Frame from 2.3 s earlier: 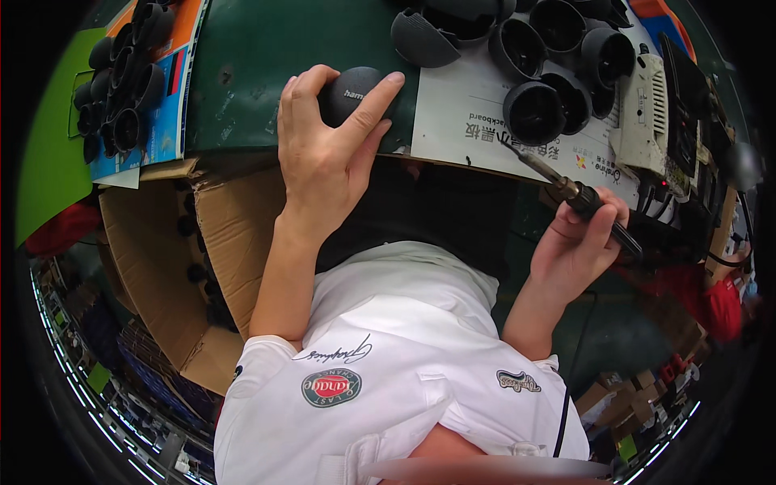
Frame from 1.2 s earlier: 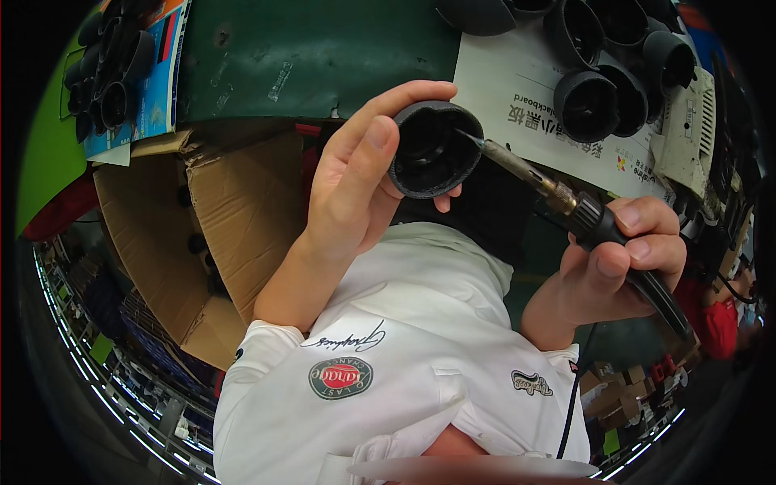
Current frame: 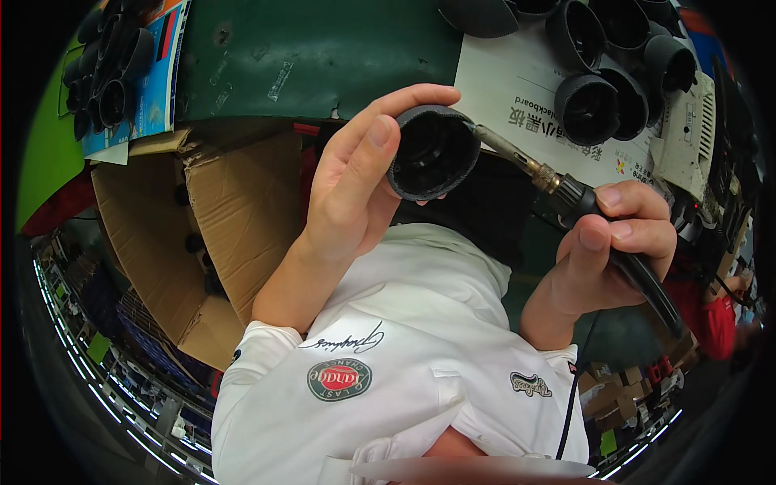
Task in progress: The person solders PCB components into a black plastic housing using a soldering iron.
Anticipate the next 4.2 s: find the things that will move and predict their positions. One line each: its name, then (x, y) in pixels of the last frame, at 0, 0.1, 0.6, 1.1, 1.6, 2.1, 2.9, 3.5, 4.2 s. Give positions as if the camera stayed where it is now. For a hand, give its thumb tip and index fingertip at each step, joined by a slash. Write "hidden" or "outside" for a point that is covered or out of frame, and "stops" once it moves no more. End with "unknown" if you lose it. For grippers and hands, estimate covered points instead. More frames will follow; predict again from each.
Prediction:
soldering iron: (572, 199) (573, 199) (598, 219) (603, 220) (589, 208) (583, 199) (577, 203) (608, 222) (588, 203)
black round plastic housing: (432, 152) (432, 152) (432, 150) (443, 146) (447, 150) (449, 156) (445, 151) (444, 133) (446, 145)
left hand: (385, 115)/(446, 92) (380, 111)/(441, 91) (386, 141)/(439, 78) (397, 152)/(417, 64) (408, 160)/(437, 83) (410, 162)/(441, 89) (406, 165)/(435, 84) (409, 177)/(421, 71) (409, 159)/(414, 89)
right hand: (561, 223)/(618, 233) (562, 223)/(617, 231) (620, 257)/(638, 238) (627, 261)/(644, 241) (585, 235)/(632, 246) (581, 218)/(632, 232) (584, 214)/(626, 237) (633, 263)/(647, 247) (582, 225)/(629, 239)

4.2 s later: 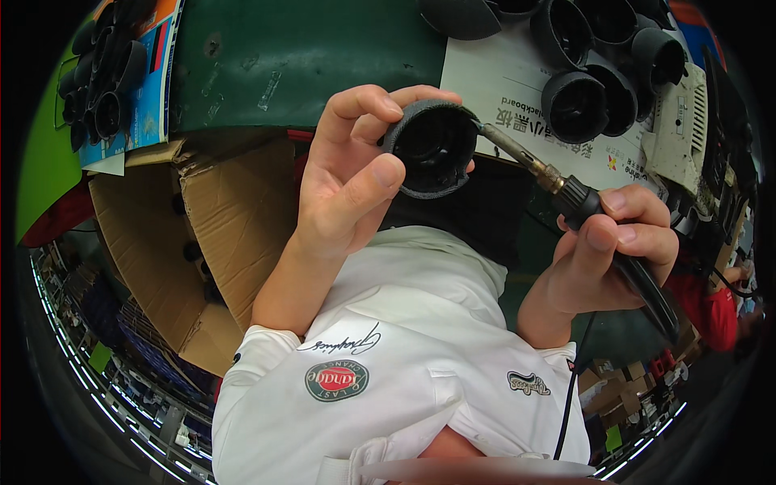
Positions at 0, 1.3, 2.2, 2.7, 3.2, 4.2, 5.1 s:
soldering iron: (576, 200) (607, 205) (603, 148) (596, 156) (597, 158) (608, 163) (624, 174)
black round plastic housing: (430, 148) (419, 141) (500, 173) (493, 176) (495, 179) (501, 175) (259, 36)
left hand: (394, 163)/(398, 94) (369, 153)/(388, 87) (477, 210)/(483, 147) (481, 206)/(488, 177) (472, 198)/(475, 158) (435, 173)/(444, 146) (281, 46)/outside
right hand: (570, 223)/(619, 235) (627, 260)/(650, 224) (464, 227)/(572, 193) (466, 220)/(559, 198) (466, 210)/(557, 201) (466, 201)/(560, 205) (482, 226)/(583, 223)

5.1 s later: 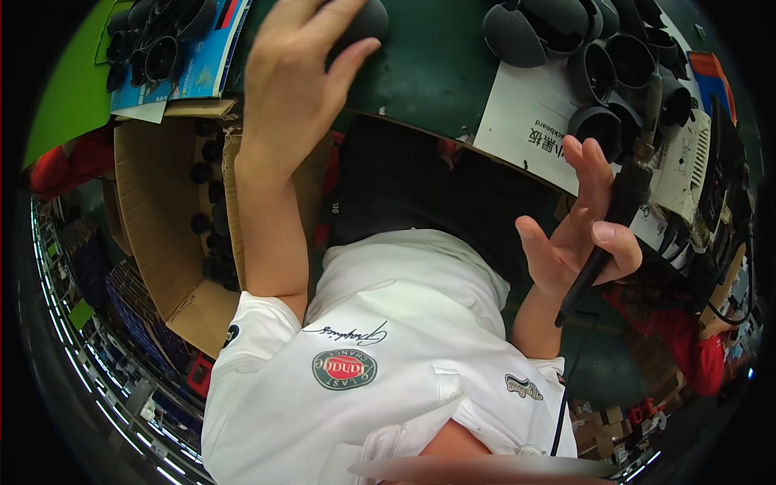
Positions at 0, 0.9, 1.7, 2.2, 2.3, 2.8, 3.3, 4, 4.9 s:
soldering iron: (632, 186) (605, 137) (614, 156) (610, 152) (612, 153) (610, 142) (648, 135) (602, 114) (633, 163)
black round plastic housing: (358, 21) (499, 159) (521, 177) (514, 179) (515, 175) (511, 172) outside (483, 128) outside
left hand: (373, 35)/outside (426, 91)/(500, 111) (476, 213)/(505, 196) (472, 223)/(481, 207) (449, 188)/(450, 169) (425, 135)/(442, 84) outside (426, 54)/(507, 81) outside
right hand: (513, 222)/(598, 221) (468, 223)/(581, 181) (489, 230)/(585, 200) (483, 232)/(577, 196) (484, 226)/(578, 196) (478, 230)/(588, 196) (493, 222)/(619, 185) (485, 203)/(585, 155) (622, 223)/(635, 196)

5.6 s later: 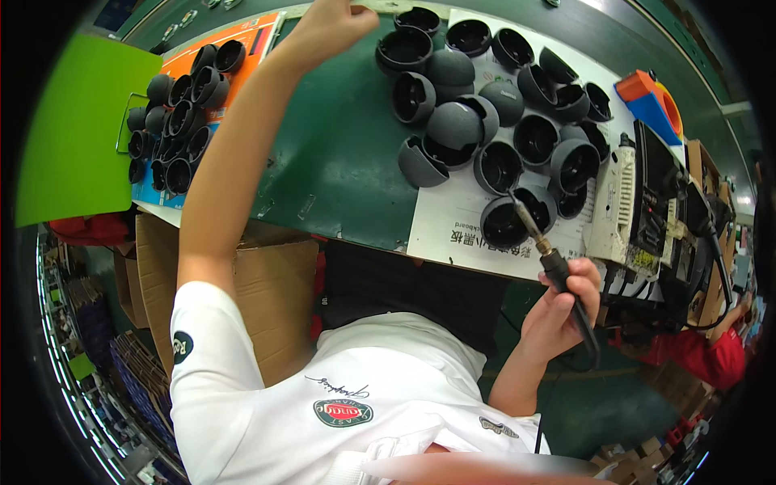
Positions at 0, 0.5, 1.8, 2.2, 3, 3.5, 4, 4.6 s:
soldering iron: (554, 266) (561, 270) (630, 309) (655, 304) (503, 277) (511, 278) (510, 288) (474, 285)
black round plastic housing: hidden (380, 42) (324, 195) (317, 194) (345, 210) (338, 209) (383, 253) hidden
left hand: (366, 15)/outside (404, 53)/outside (314, 199)/(304, 163) (294, 203)/(296, 166) (368, 222)/(324, 182) (341, 224)/(320, 183) (338, 235)/(378, 207) unknown
right hand: (559, 297)/(568, 279) (567, 290)/(583, 275) (619, 317)/(630, 330) (663, 317)/(663, 315) (517, 292)/(528, 273) (532, 291)/(534, 272) (527, 304)/(540, 282) (464, 309)/(511, 300)

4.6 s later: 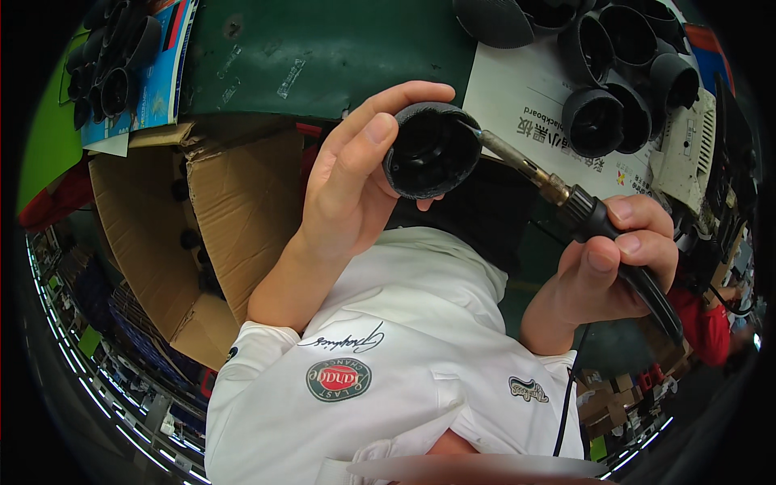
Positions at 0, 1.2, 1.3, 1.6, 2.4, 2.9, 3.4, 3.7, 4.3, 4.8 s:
soldering iron: (580, 212) (575, 210) (573, 209) (572, 202) (569, 211) (574, 221) (587, 236) (632, 241) (598, 233) (593, 229)
black round plastic housing: hidden (429, 151) (428, 151) (428, 152) (431, 155) (428, 154) (428, 150) (450, 152) (465, 165) (465, 167)
right hand: (569, 250)/(624, 245) (553, 252)/(616, 254) (552, 249)/(615, 253) (551, 237)/(615, 241) (554, 245)/(610, 253) (563, 256)/(616, 258) (592, 267)/(626, 259) (646, 282)/(656, 256) (585, 269)/(635, 263) (578, 258)/(630, 265)

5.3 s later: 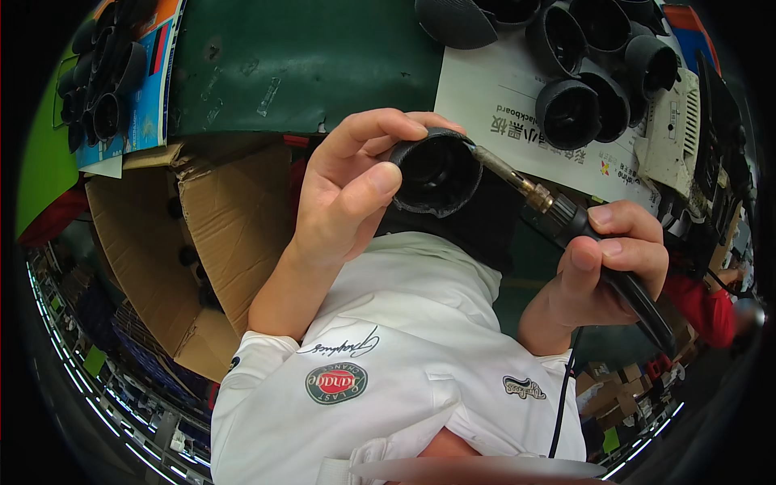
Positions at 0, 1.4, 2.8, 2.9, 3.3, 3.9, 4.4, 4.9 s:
soldering iron: (563, 218) (601, 227) (569, 215) (568, 214) (564, 210) (552, 209) (608, 230) (698, 284)
black round plastic housing: (434, 171) (428, 153) (431, 162) (432, 162) (430, 161) (429, 159) (382, 151) (298, 116)
left hand: (390, 173)/(420, 117) (387, 176)/(413, 87) (397, 173)/(423, 107) (397, 173)/(424, 109) (395, 169)/(419, 108) (391, 164)/(416, 103) (311, 125)/(376, 74) (235, 116)/(290, 50)
right hand: (553, 243)/(609, 251) (631, 247)/(634, 231) (557, 246)/(610, 243) (557, 245)/(610, 242) (557, 235)/(606, 237) (554, 229)/(597, 236) (613, 264)/(632, 253) (684, 289)/(693, 312)

